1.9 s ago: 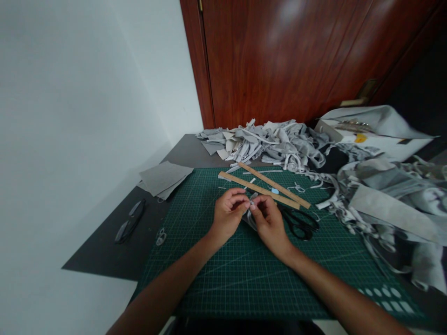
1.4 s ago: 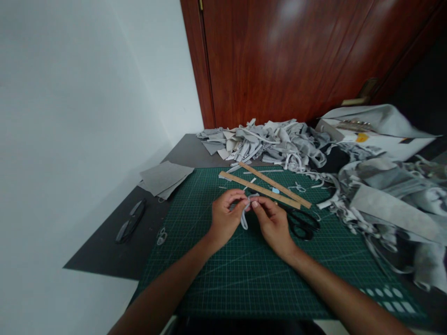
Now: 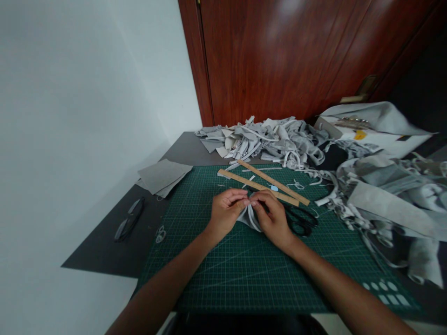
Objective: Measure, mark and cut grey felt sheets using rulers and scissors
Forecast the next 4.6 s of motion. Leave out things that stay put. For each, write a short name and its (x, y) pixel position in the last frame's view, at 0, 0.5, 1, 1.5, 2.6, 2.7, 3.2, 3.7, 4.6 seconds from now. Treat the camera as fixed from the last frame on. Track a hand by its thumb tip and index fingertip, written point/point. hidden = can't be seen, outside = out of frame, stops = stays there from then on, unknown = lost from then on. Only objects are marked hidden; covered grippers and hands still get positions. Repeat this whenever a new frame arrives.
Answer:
left hand: (253, 201)/(247, 194) (253, 201)/(247, 194) (252, 200)/(247, 195) (253, 200)/(247, 194) (252, 198)/(242, 190) (252, 199)/(242, 190) (255, 202)/(244, 193) (255, 203)/(245, 190) (255, 203)/(241, 183)

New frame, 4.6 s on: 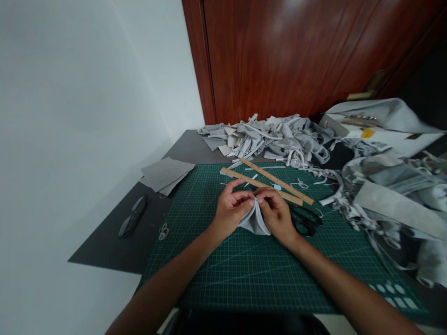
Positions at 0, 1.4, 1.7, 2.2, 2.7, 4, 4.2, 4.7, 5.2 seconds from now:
small folded grey felt piece: (255, 218) (255, 221) (254, 219) (252, 209) (248, 217) (248, 200) (248, 202) stops
left hand: (258, 201)/(244, 181) (257, 203)/(246, 193) (254, 201)/(248, 196) (267, 216)/(255, 192) (252, 200)/(252, 202) (241, 195)/(244, 197) (241, 195)/(244, 197) (241, 195)/(241, 194) (244, 198)/(248, 197)

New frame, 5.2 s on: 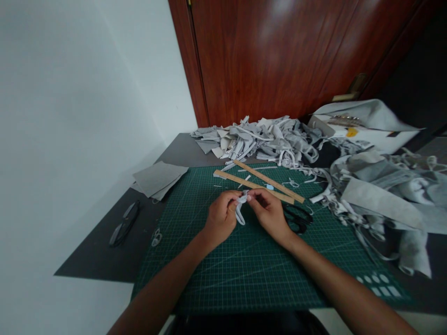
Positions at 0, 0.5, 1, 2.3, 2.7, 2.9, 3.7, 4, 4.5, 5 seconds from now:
left hand: (236, 200)/(240, 199) (235, 199)/(239, 199) (235, 202)/(242, 203) (226, 194)/(230, 192) (234, 200)/(237, 198) (233, 196)/(234, 198) (230, 196)/(234, 196) (228, 197)/(233, 195) (227, 198)/(233, 199) (228, 200)/(234, 200)
right hand: (248, 197)/(247, 196) (245, 204)/(244, 202) (247, 200)/(243, 200) (249, 204)/(242, 206) (256, 201)/(254, 206) (255, 204)/(247, 208) (248, 203)/(244, 203) (244, 212)/(239, 207) (250, 207)/(241, 209) (248, 206)/(245, 205)

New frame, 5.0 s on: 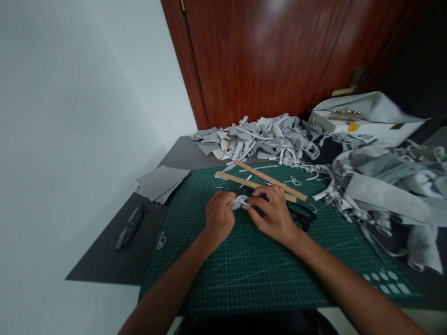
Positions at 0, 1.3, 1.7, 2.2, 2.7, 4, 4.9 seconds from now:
left hand: (229, 200)/(235, 201) (236, 201)/(241, 199) (235, 199)/(238, 198) (237, 195)/(235, 198) (238, 194)/(234, 197) (232, 196)/(236, 197) (229, 196)/(235, 197)
right hand: (249, 205)/(245, 205) (246, 197)/(249, 195) (247, 198)/(254, 197) (248, 199)/(248, 201) (248, 201)/(244, 200) (255, 201)/(248, 202) (249, 205)/(243, 202)

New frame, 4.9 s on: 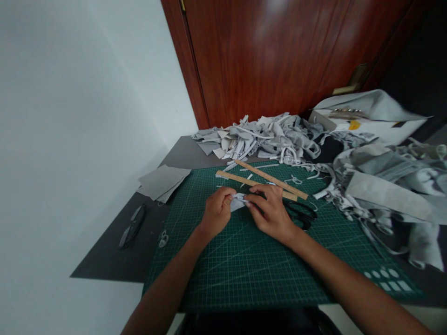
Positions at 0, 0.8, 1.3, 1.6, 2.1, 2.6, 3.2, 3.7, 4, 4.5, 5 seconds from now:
small folded grey felt piece: (237, 202) (240, 207) (240, 205) (239, 204) (240, 204) (242, 205) (244, 202) (248, 204) (248, 205) (244, 207) (244, 202)
left hand: (230, 195)/(236, 196) (237, 196)/(236, 196) (236, 195)/(236, 195) (234, 194)/(233, 195) (235, 196)/(236, 196) (235, 198)/(242, 200) (235, 200)/(243, 202) (241, 203)/(247, 204) (241, 203)/(247, 205) (238, 202)/(246, 203) (235, 201)/(244, 202)
right hand: (250, 203)/(244, 201) (249, 203)/(244, 198) (254, 199)/(248, 196) (256, 199)/(247, 197) (249, 202)/(248, 192) (252, 201)/(244, 202) (247, 203)/(246, 201) (249, 202)/(248, 201) (252, 203)/(249, 206) (250, 204)/(249, 209) (250, 202)/(250, 203)

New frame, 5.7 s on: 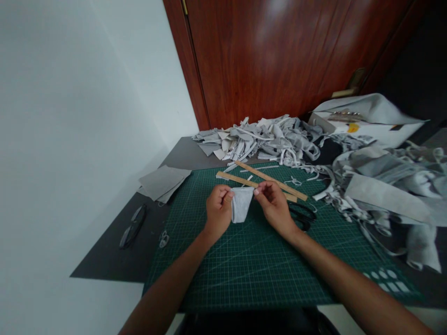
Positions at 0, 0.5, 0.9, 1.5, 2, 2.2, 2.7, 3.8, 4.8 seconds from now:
small folded grey felt piece: (241, 203) (234, 196) (239, 194) (244, 192) (249, 194) (254, 194) (257, 196) (234, 195) (247, 208)
left hand: (231, 192)/(231, 192) (226, 187)/(223, 192) (228, 187)/(223, 193) (232, 188)/(229, 194) (238, 192)/(233, 195) (241, 193)/(236, 196) (247, 198)/(244, 200) (226, 184)/(224, 189) (240, 197)/(241, 197)
right hand: (254, 192)/(258, 189) (244, 208)/(243, 201) (251, 197)/(252, 198) (258, 195)/(259, 195) (258, 196)/(261, 196) (260, 194)/(264, 195) (259, 198)/(261, 194) (253, 198)/(248, 195) (247, 202)/(252, 195)

